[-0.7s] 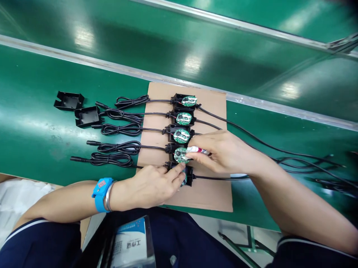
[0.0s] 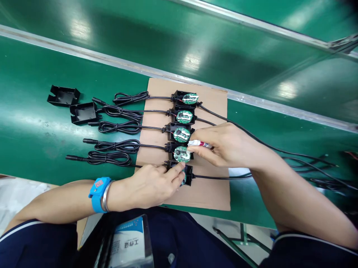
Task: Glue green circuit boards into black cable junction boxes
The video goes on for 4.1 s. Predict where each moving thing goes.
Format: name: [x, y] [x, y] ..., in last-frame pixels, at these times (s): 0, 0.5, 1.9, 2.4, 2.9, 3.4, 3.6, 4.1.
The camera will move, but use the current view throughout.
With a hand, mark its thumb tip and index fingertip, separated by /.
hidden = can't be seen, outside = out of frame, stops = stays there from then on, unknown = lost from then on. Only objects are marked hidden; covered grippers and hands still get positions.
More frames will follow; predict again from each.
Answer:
white glue tube: [199, 144] [191, 148] [194, 176] [201, 186] [202, 179] [203, 179] [198, 178] [194, 176]
left hand: [170, 183]/[183, 173] [171, 184]/[184, 173] [175, 185]/[172, 173] stops
right hand: [188, 148]/[202, 151] [180, 150]/[190, 153] [188, 180]/[189, 179] [195, 187]/[196, 188] [196, 181]/[197, 183] [194, 181]/[194, 183] [190, 182]/[192, 184] [190, 179]/[192, 182]

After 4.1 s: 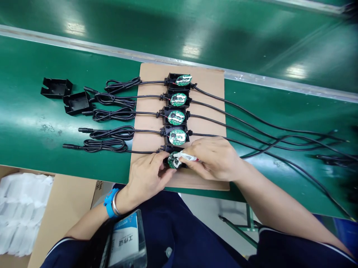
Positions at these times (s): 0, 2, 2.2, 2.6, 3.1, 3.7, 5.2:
white glue tube: [187, 156] [272, 81] stops
junction box with green circuit board and cables: [175, 160] [170, 159] [175, 157] [182, 155] [175, 155] [172, 152] [173, 152]
left hand: [171, 167]/[169, 156] [151, 156]/[154, 153] [151, 151]/[154, 151] [157, 158]/[157, 161] [163, 152]/[163, 153] [157, 151]/[162, 152] [165, 165]/[184, 155]
right hand: [182, 158]/[185, 162] [195, 162]/[191, 158] [196, 156]/[193, 151] [215, 172]/[202, 172] [201, 170]/[196, 178] [184, 168]/[170, 152] [191, 157]/[191, 162]

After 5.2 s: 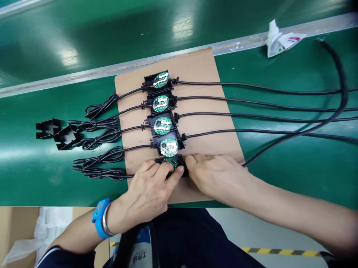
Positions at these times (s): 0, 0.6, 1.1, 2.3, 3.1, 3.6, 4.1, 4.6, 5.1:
junction box with green circuit board and cables: [172, 164] [169, 168] [166, 170] [170, 171] stops
left hand: [163, 182]/[183, 167] [150, 176]/[154, 171] [151, 168]/[154, 166] [146, 152]/[150, 151] [148, 149]/[149, 157] [145, 154]/[150, 146] [161, 160]/[171, 155] [161, 159]/[170, 154] [166, 157]/[176, 145]
right hand: [194, 165]/[196, 171] [177, 186]/[169, 172] [168, 185]/[163, 174] unknown

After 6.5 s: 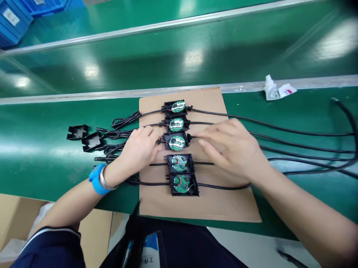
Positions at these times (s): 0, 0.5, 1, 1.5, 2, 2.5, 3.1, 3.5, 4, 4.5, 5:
junction box with green circuit board and cables: [177, 142] [179, 142] [174, 141] [174, 142] [174, 143] [173, 144] [176, 144] [176, 144] [176, 144] [175, 148] [167, 148]
left hand: [159, 147]/[160, 140] [161, 146]/[160, 146] [162, 145]/[159, 145] [160, 147]/[163, 145] [157, 142]/[161, 141] [157, 144]/[162, 139] [172, 153]/[177, 152] [172, 153]/[184, 145] [172, 155]/[184, 144] [158, 147]/[162, 144] [158, 149]/[159, 152]
right hand: [196, 144]/[190, 140] [207, 151]/[200, 152] [190, 145]/[182, 144] [183, 146]/[179, 146] [183, 150]/[177, 149] [182, 151]/[177, 149] [192, 150]/[192, 155] [194, 146]/[194, 152] [192, 146]/[186, 144] [190, 149]/[183, 146] [165, 157]/[171, 161]

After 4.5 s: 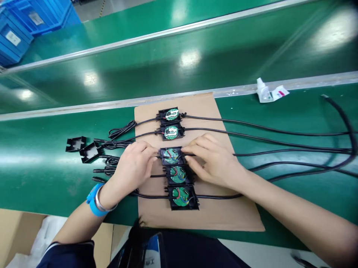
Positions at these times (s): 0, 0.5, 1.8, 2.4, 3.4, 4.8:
left hand: [155, 156]/[159, 153] [156, 157]/[157, 160] [161, 133]/[160, 132] [157, 137]/[157, 140] [159, 143]/[162, 141] [168, 144]/[172, 141]
right hand: [186, 157]/[180, 155] [162, 166]/[169, 170] [180, 133]/[177, 134] [179, 138]/[173, 141] [180, 141]/[175, 142] [183, 134]/[182, 138]

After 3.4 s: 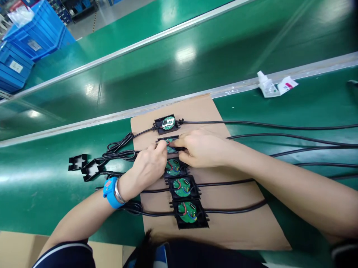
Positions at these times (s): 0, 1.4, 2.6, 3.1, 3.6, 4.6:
junction box with green circuit board and cables: [170, 145] [170, 139] [162, 148] [168, 149] stops
left hand: [160, 154]/[163, 151] [168, 154]/[173, 150] [156, 150]/[156, 152] [153, 137]/[152, 131] [148, 127]/[148, 132] [154, 135]/[152, 135]
right hand: [181, 151]/[176, 151] [184, 142]/[183, 146] [162, 159]/[160, 149] [181, 130]/[178, 126] [182, 117]/[175, 120] unknown

